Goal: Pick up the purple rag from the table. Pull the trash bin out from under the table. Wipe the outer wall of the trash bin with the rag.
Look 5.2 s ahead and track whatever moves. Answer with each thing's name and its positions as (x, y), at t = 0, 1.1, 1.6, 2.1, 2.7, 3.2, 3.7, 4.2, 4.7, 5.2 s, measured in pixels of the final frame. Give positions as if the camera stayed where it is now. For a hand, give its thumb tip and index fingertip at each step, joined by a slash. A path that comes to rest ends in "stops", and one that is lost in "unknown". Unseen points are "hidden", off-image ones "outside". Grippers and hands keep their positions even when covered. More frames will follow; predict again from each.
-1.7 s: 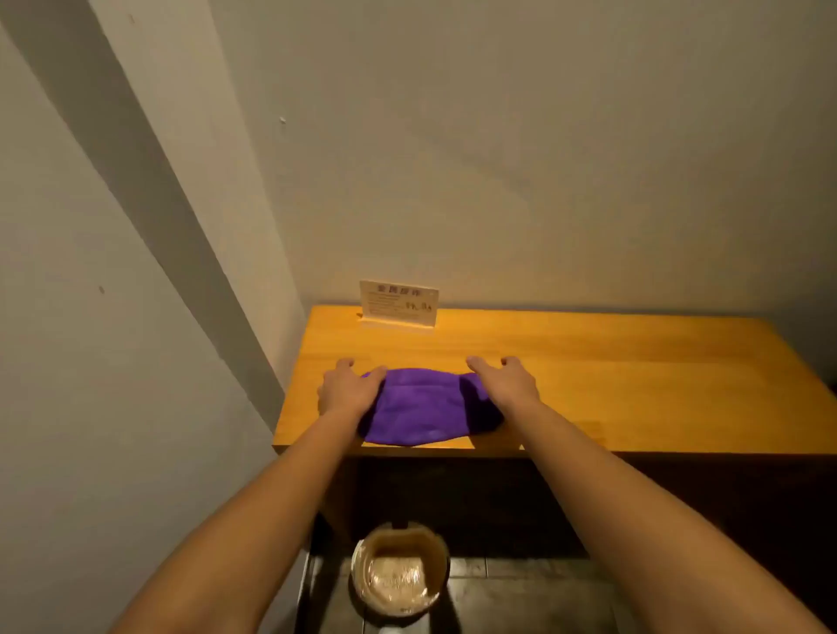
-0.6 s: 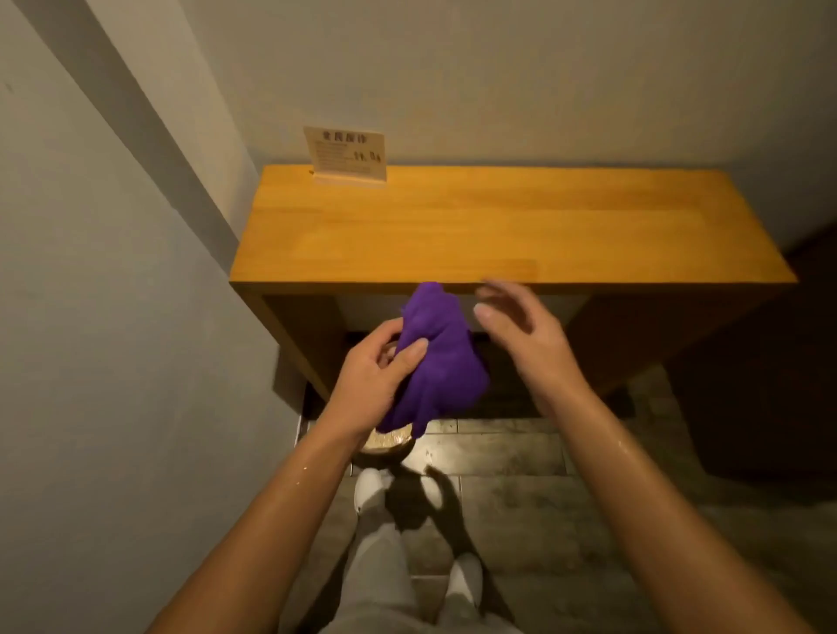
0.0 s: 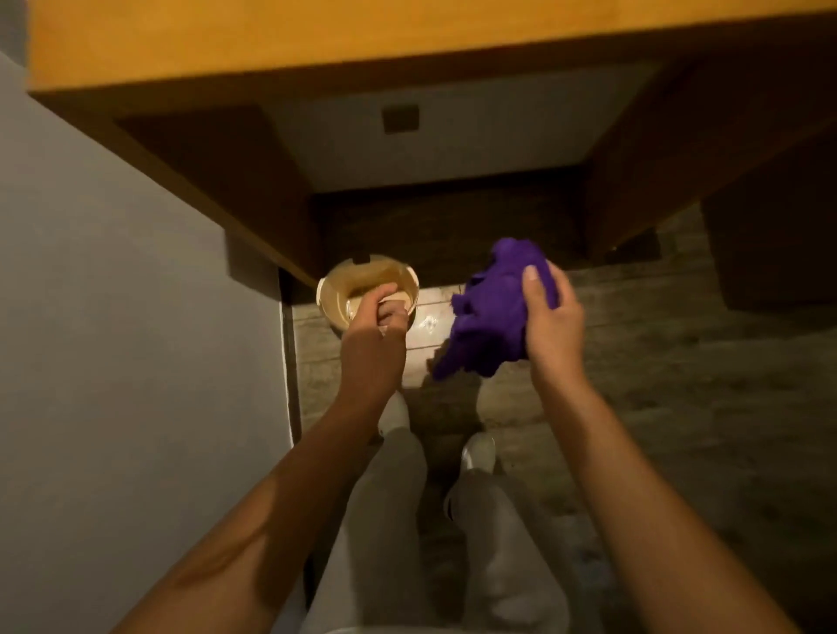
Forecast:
purple rag: (500, 311) (451, 285) (435, 288) (436, 283) (414, 284) (414, 289) (439, 290) (460, 304) (438, 300) (401, 291)
beige trash bin: (364, 293) (392, 311) (401, 312) (395, 306) stops
left hand: (396, 308)/(393, 284) (374, 298)/(372, 295) (395, 301)/(394, 303) (394, 292)/(393, 299) (392, 289)/(391, 297) (408, 288)/(406, 295) (398, 282)/(397, 290) (404, 284)/(401, 293) (397, 283)/(395, 292) (399, 274)/(411, 284)
right hand: (527, 269)/(537, 253) (461, 262)/(458, 265) (443, 264)/(437, 261) (434, 283)/(436, 274) (399, 299)/(400, 285) (411, 284)/(414, 268) (438, 279)/(442, 267) (461, 298)/(469, 287) (437, 299)/(443, 285) (396, 298)/(403, 277)

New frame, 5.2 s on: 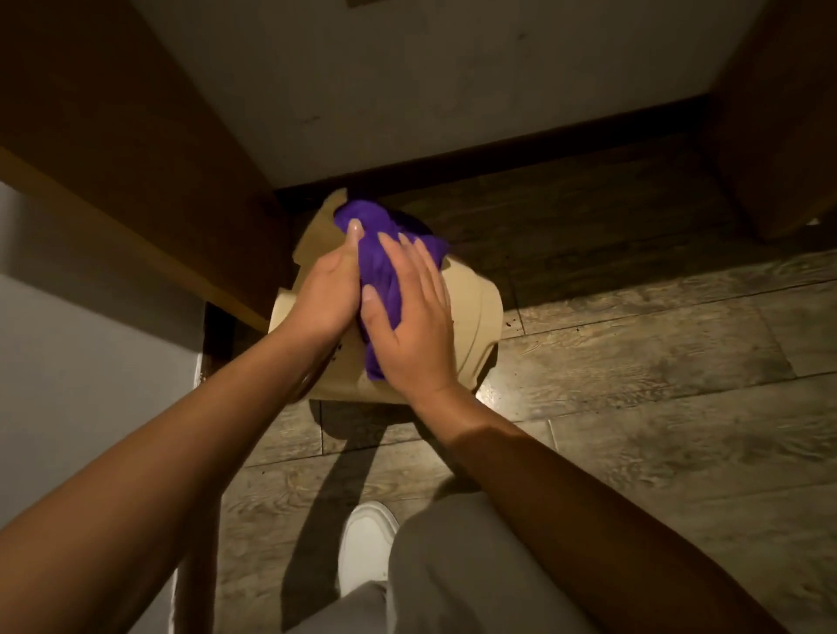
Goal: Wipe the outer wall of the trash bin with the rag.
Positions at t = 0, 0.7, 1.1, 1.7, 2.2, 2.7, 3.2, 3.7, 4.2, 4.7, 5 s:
purple rag: (381, 272) (401, 281) (365, 256) (425, 303) (372, 273) (482, 268) (486, 333) (394, 281) (449, 339) (470, 288) (458, 307)
beige trash bin: (386, 311) (368, 309) (371, 311) (359, 303) (364, 299) (362, 305) (365, 300) (356, 313) (346, 296) (346, 311) (338, 308)
left hand: (363, 217)/(403, 252) (329, 237)/(372, 275) (356, 249)/(394, 271) (320, 227)/(351, 263) (332, 231)/(364, 248) (308, 256)/(322, 281) (338, 240)/(349, 266) (337, 275)/(345, 302) (338, 276)/(340, 305) (331, 331)/(341, 338) (298, 366)/(313, 360)
right hand: (367, 288)/(383, 239) (394, 272)/(405, 233) (359, 257)/(364, 220) (426, 348)/(413, 317) (357, 297)/(362, 247) (479, 255)/(493, 226) (476, 331)/(497, 302) (397, 249)/(406, 220) (444, 336)/(459, 308) (469, 276)/(490, 245) (454, 294)/(471, 261)

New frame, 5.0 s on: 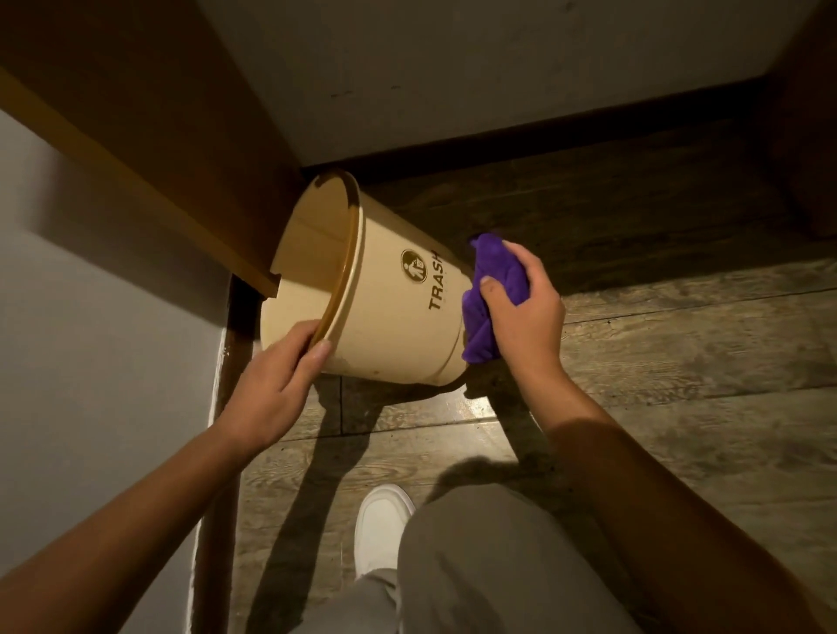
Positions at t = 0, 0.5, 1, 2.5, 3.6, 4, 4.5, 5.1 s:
purple rag: (490, 290) (380, 267) (489, 324) (475, 268) (494, 317) (477, 257) (412, 226) (415, 233)
beige trash bin: (370, 284) (389, 314) (385, 301) (392, 282) (402, 272) (411, 266) (404, 264) (391, 268)
left hand: (328, 341)/(342, 336) (352, 239)/(356, 270) (313, 226)/(328, 246) (352, 184)/(348, 190) (342, 186)/(335, 190) (360, 205)/(366, 164) (386, 228)/(389, 270) (390, 214)/(394, 256)
right hand: (487, 276)/(507, 243) (376, 243)/(388, 196) (489, 293)/(501, 271) (472, 262)/(489, 217) (501, 288)/(513, 266) (471, 245)/(497, 203) (411, 209)/(425, 154) (414, 224)/(425, 179)

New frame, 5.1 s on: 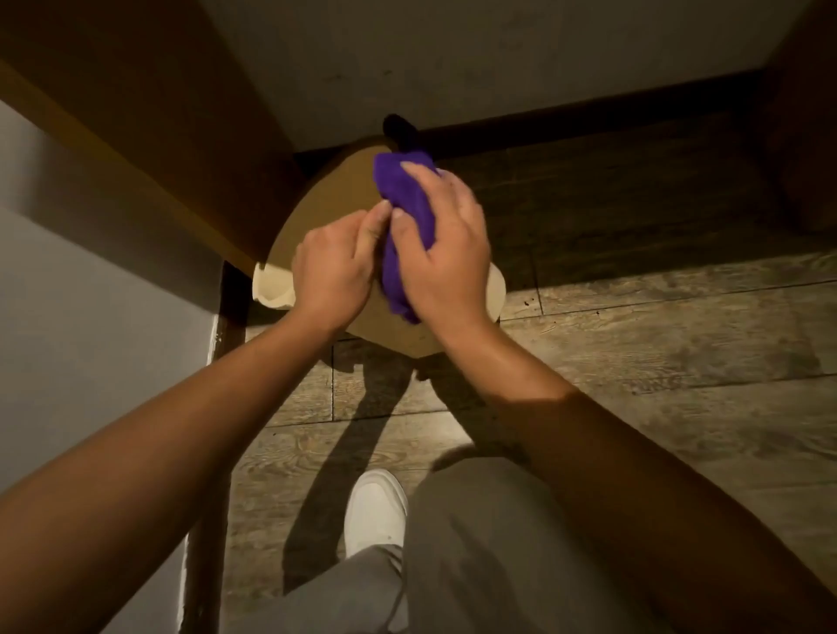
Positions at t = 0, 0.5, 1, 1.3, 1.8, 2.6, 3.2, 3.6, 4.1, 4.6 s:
purple rag: (404, 220) (487, 260) (491, 289) (462, 237) (488, 290) (468, 290) (451, 286) (399, 254) (453, 282) (378, 257)
beige trash bin: (379, 255) (373, 257) (389, 275) (384, 277) (386, 277) (377, 291) (386, 250) (383, 255) (375, 252) (385, 250)
left hand: (379, 200)/(383, 242) (341, 186)/(355, 231) (329, 207)/(346, 250) (345, 212)/(375, 216) (346, 192)/(374, 207) (329, 218)/(357, 237) (371, 278)/(387, 302) (373, 263)/(390, 262) (358, 274)/(368, 247) (354, 217)/(377, 224)
right hand: (403, 210)/(414, 166) (483, 251)/(503, 220) (494, 280)/(508, 255) (463, 231)/(481, 190) (484, 283)/(503, 256) (453, 296)/(468, 271) (456, 268)/(471, 241) (395, 240)/(407, 209) (457, 260)/(467, 241) (381, 236)/(392, 197)

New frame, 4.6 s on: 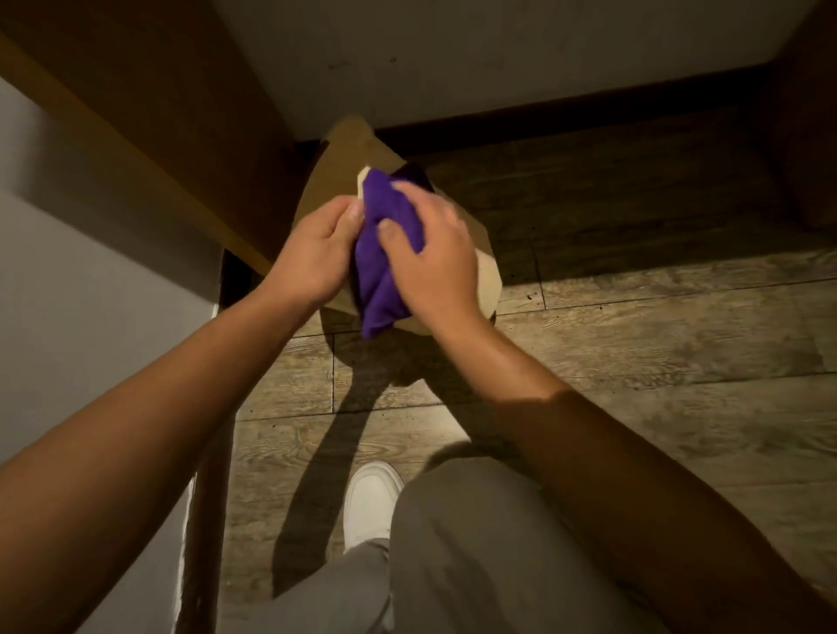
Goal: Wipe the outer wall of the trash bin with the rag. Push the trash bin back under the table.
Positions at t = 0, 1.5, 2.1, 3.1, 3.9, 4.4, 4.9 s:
purple rag: (383, 244) (505, 297) (448, 258) (417, 229) (474, 298) (386, 373) (378, 271)
beige trash bin: (390, 238) (385, 256) (386, 262) (382, 276) (359, 281) (245, 329) (262, 329)
left hand: (359, 203)/(382, 211) (336, 203)/(362, 222) (325, 195)/(359, 213) (372, 190)/(392, 192) (341, 337)/(335, 339) (273, 402)/(274, 407) (287, 210)/(301, 221)
right hand: (387, 223)/(398, 184) (507, 274)/(525, 253) (441, 247)/(455, 215) (409, 191)/(418, 159) (418, 165)/(436, 234) (325, 311)/(361, 333) (335, 189)/(345, 196)

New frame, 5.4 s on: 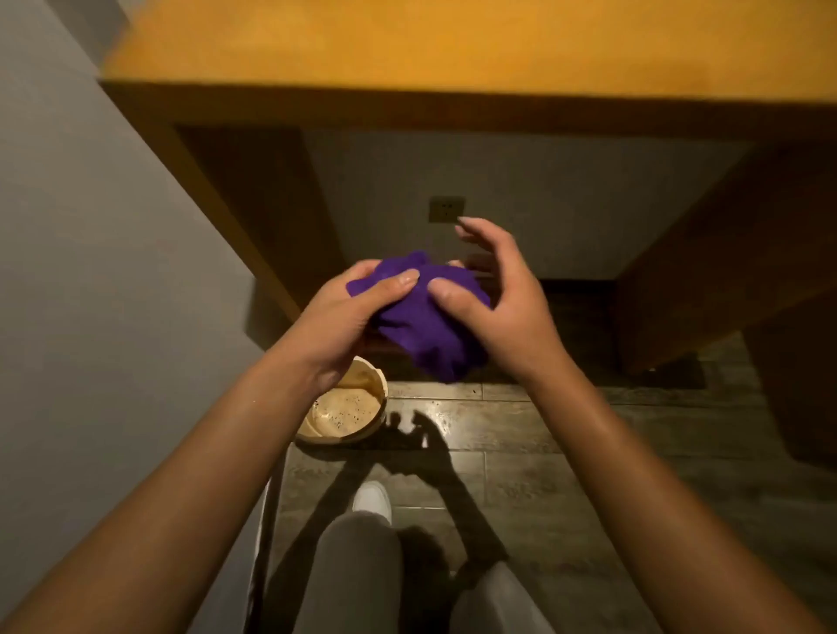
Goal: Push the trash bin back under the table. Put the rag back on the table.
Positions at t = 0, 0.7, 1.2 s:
purple rag: (424, 315) outside outside
left hand: (414, 278)/(414, 271) outside outside
right hand: (429, 281)/(453, 223) outside outside

